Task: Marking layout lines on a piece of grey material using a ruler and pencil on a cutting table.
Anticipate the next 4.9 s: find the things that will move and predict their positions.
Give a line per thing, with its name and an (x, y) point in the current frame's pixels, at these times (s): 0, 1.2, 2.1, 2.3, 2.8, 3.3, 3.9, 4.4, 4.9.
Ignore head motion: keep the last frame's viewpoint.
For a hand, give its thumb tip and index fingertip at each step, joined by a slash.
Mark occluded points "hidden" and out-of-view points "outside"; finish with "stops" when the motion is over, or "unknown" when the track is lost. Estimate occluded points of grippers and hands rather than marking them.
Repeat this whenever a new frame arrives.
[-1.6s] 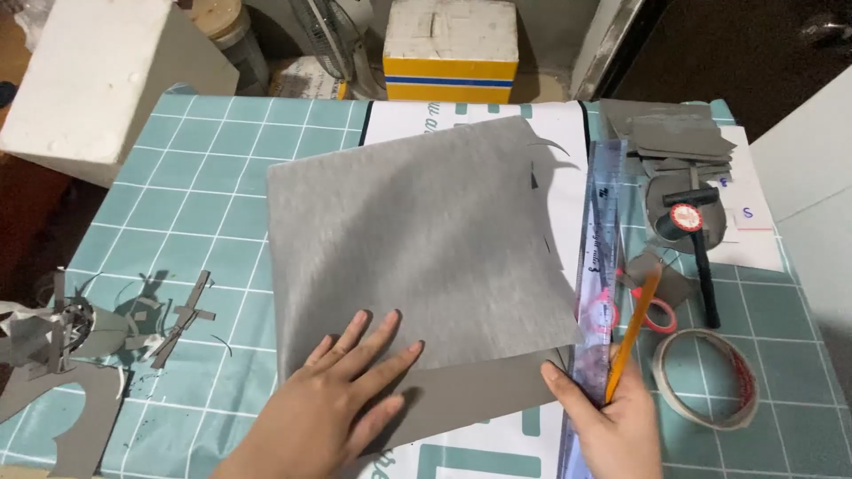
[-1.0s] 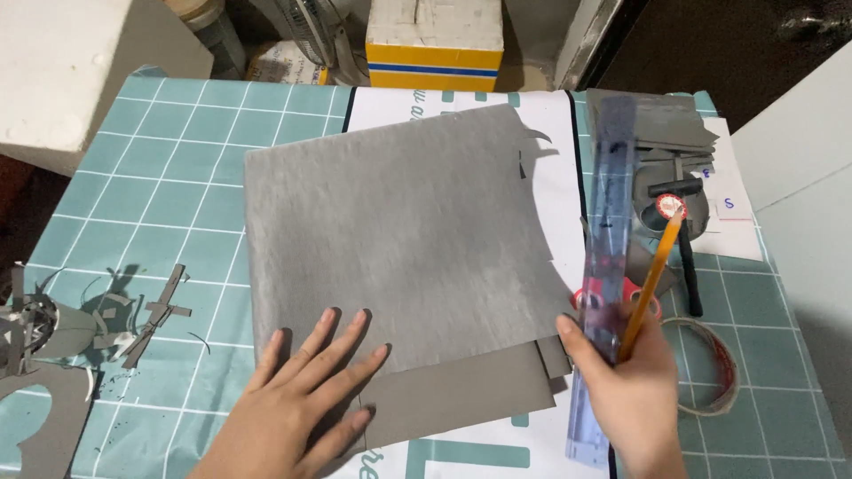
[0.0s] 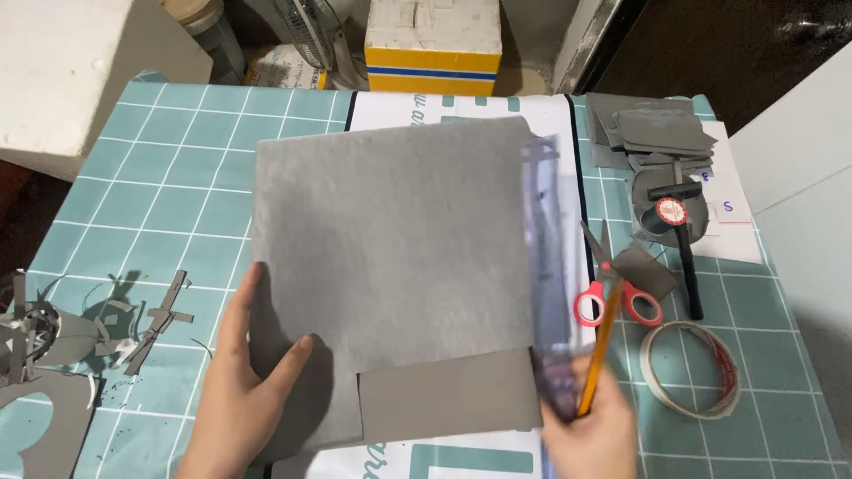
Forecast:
stack of grey fabric sheets: (397, 279) (377, 239) (391, 250) (390, 245) (375, 247) (377, 238) stops
translucent blue ruler: (554, 313) (599, 332) (525, 352) (542, 329) (536, 226) (497, 235) (537, 226) (536, 227) (540, 180)
yellow pencil: (600, 346) (692, 405) (645, 414) (659, 401) (580, 247) (530, 245) (565, 226) (562, 231) (586, 234)
left hand: (303, 341)/(257, 267) (302, 165)/(280, 168) (329, 168)/(333, 138) (330, 174)/(321, 111) (314, 326)/(265, 326) (312, 291)/(235, 250) (303, 277)/(285, 283) (285, 248)/(271, 253) (267, 274)/(257, 273)
right hand: (525, 394)/(551, 377) (581, 448)/(614, 442) (560, 429)/(566, 426) (580, 437)/(586, 436) (548, 276)/(543, 235) (515, 277)/(518, 240) (544, 261)/(545, 264) (541, 265)/(542, 247) (565, 259)/(560, 267)

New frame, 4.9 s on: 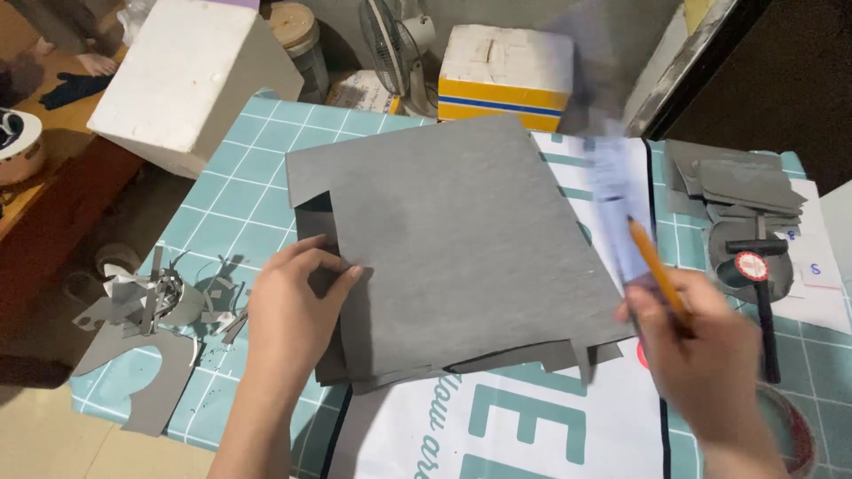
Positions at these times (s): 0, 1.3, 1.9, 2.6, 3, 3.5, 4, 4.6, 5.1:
stack of grey fabric sheets: (453, 253) (471, 265) (476, 269) (466, 256) stops
translucent blue ruler: (619, 220) (612, 290) (601, 278) (470, 312) (503, 352) (531, 381) (511, 383) (509, 394) (515, 397)
yellow pencil: (662, 277) (636, 290) (646, 296) (503, 317) (539, 332) (581, 364) (578, 363) stops
left hand: (355, 273)/(345, 272) (393, 265)/(334, 211) (517, 459)/(498, 356) (367, 410)/(377, 407) (411, 427)/(445, 419) (425, 428)/(446, 416) (451, 414)/(459, 389) (433, 425)/(452, 399) (433, 424)/(453, 401)
right hand: (637, 298)/(631, 305) (572, 338)/(634, 340) (587, 345)/(674, 318) (504, 331)/(543, 341) (557, 342)/(583, 348) (582, 375)/(625, 378) (566, 390)/(626, 386) (568, 404)/(614, 393) (567, 406)/(623, 394)

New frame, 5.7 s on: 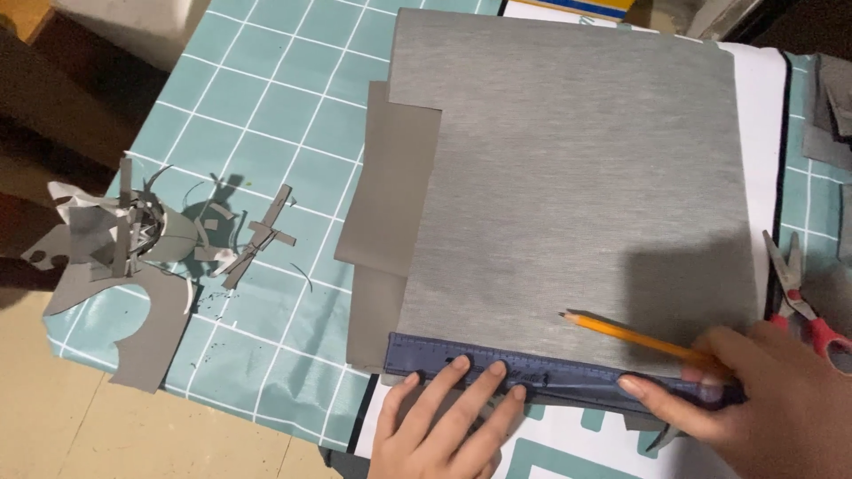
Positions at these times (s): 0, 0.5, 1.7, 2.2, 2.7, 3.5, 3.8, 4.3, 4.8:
translucent blue ruler: (586, 385) (591, 385) (602, 386) (606, 388) (608, 385) stops
yellow pencil: (655, 343) (653, 346) (764, 277) (667, 373) (685, 370) (684, 365) (683, 361) (683, 358) (685, 350)
left hand: (496, 420)/(521, 395) (500, 416)/(526, 383) (512, 404)/(523, 377) (511, 408)/(524, 378) (517, 401)/(523, 374) stops
right hand: (637, 390)/(720, 398) (635, 387)/(729, 403) (800, 357)/(788, 303) (572, 304)/(559, 310) (572, 303)/(563, 372) (565, 299)/(562, 370) (568, 295)/(563, 369) (574, 289)/(568, 368) (574, 287)/(568, 363)

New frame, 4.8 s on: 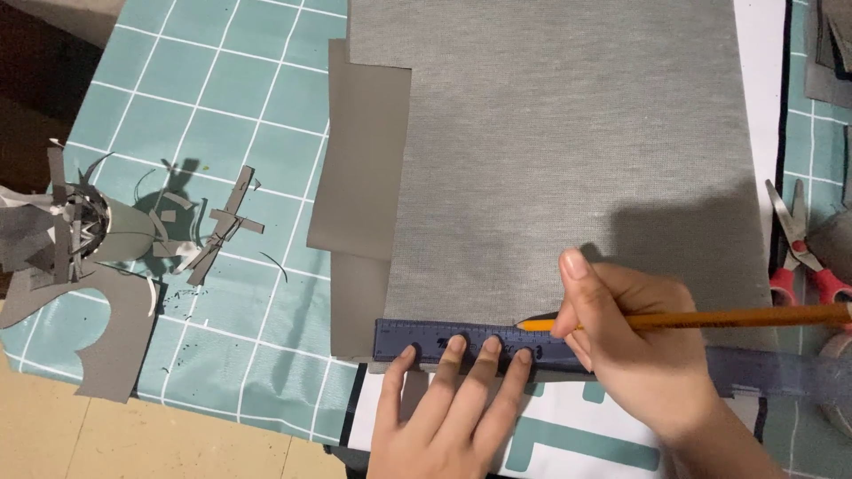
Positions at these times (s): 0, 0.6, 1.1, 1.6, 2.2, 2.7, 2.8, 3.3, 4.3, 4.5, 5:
translucent blue ruler: (615, 359) (604, 360) (601, 362) (600, 359) (615, 367) (616, 365) (614, 364) (580, 401) (635, 256) (668, 255) (645, 272)
yellow pencil: (692, 319) (629, 306) (538, 289) (507, 283) (618, 285) (685, 293) (720, 310) (612, 413) (730, 367) (755, 336) (758, 336)
left hand: (511, 387)/(522, 358) (505, 395)/(519, 361) (495, 392)/(510, 377) (487, 388)/(506, 382) (504, 396)/(521, 363) (505, 401)/(524, 360) (498, 406)/(522, 360) (490, 397)/(513, 397) (521, 403)/(525, 384) (421, 275)/(378, 257) (410, 271)/(413, 258)
right hand: (568, 258)/(565, 340) (500, 256)/(510, 342) (417, 254)/(446, 324) (384, 255)/(433, 319) (486, 261)/(522, 336) (540, 260)/(569, 343) (629, 243)/(615, 322) (557, 423)/(592, 430) (611, 308)/(680, 292) (646, 269)/(707, 270) (653, 277)/(696, 276)

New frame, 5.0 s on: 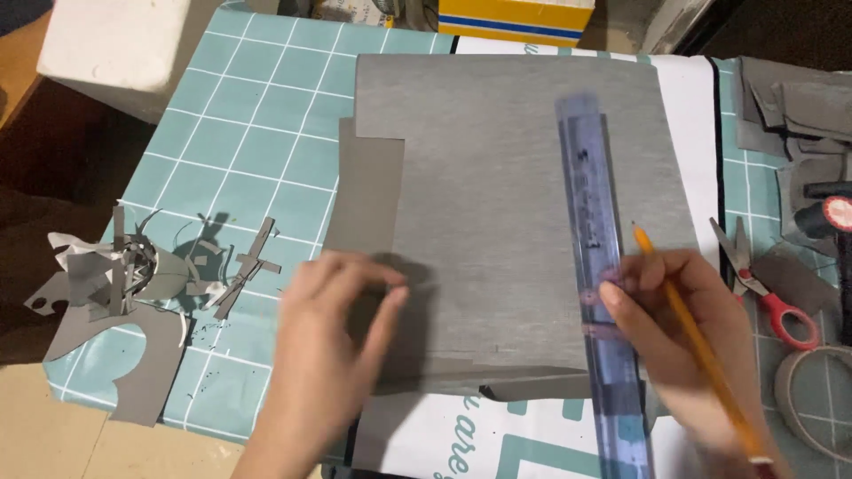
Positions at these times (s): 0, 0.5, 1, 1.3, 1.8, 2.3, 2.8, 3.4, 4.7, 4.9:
translucent blue ruler: (602, 293) (486, 194) (484, 192) (479, 179) (480, 182) (480, 186) (480, 186) (480, 184) (472, 186) (472, 187)
yellow pencil: (696, 343) (632, 326) (640, 328) (636, 329) (633, 328) (628, 322) (627, 322) (670, 320) (649, 348) (640, 345)
left hand: (401, 294)/(403, 284) (483, 295)/(478, 287) (499, 337)/(501, 276) (480, 324)/(488, 263) (482, 322)/(492, 262) (483, 329)/(492, 267) (481, 326)/(492, 264) (483, 328)/(490, 267) (480, 331)/(469, 259) (480, 330)/(468, 258)
right hand: (609, 297)/(642, 295) (563, 264)/(592, 265) (574, 272)/(598, 282) (570, 277)/(595, 285) (567, 280)/(590, 285) (563, 283)/(584, 286) (563, 284)/(587, 289) (638, 282)/(621, 275) (550, 311)/(560, 351) (544, 298)/(569, 361)

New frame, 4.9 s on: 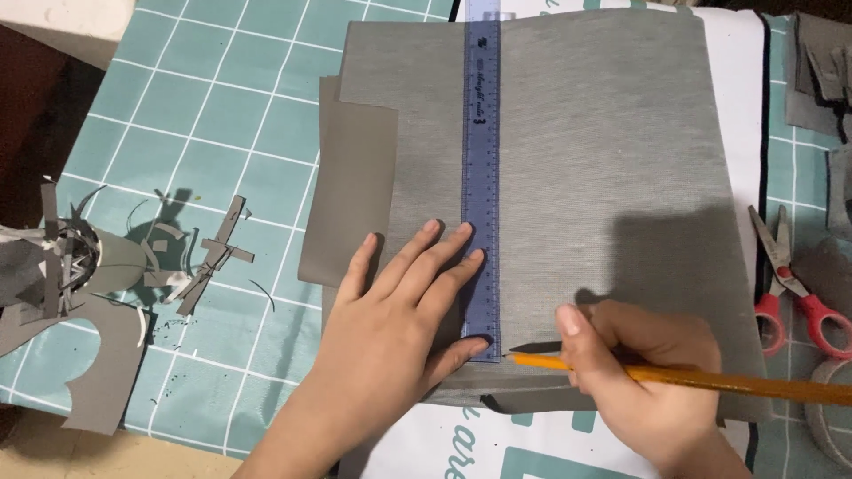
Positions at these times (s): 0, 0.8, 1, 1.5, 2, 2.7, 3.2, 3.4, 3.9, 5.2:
yellow pencil: (686, 378) (669, 381) (676, 377) (671, 381) (665, 378) (663, 379) (660, 378) (659, 376) (658, 379) (687, 368)
left hand: (487, 339)/(475, 256) (487, 340)/(475, 256) (487, 339)/(475, 256) (487, 341)/(478, 257) (488, 342)/(478, 258) (489, 342)/(480, 258) (490, 342)/(481, 258) (489, 341)/(482, 256) (489, 340)/(483, 257) (486, 339)/(493, 267)
right hand: (567, 312)/(593, 386) (554, 307)/(578, 379) (563, 303)/(589, 367) (556, 298)/(573, 357) (549, 291)/(568, 347) (551, 292)/(570, 345) (546, 293)/(566, 346) (547, 288)/(567, 344) (543, 294)/(565, 349) (583, 291)/(582, 351)

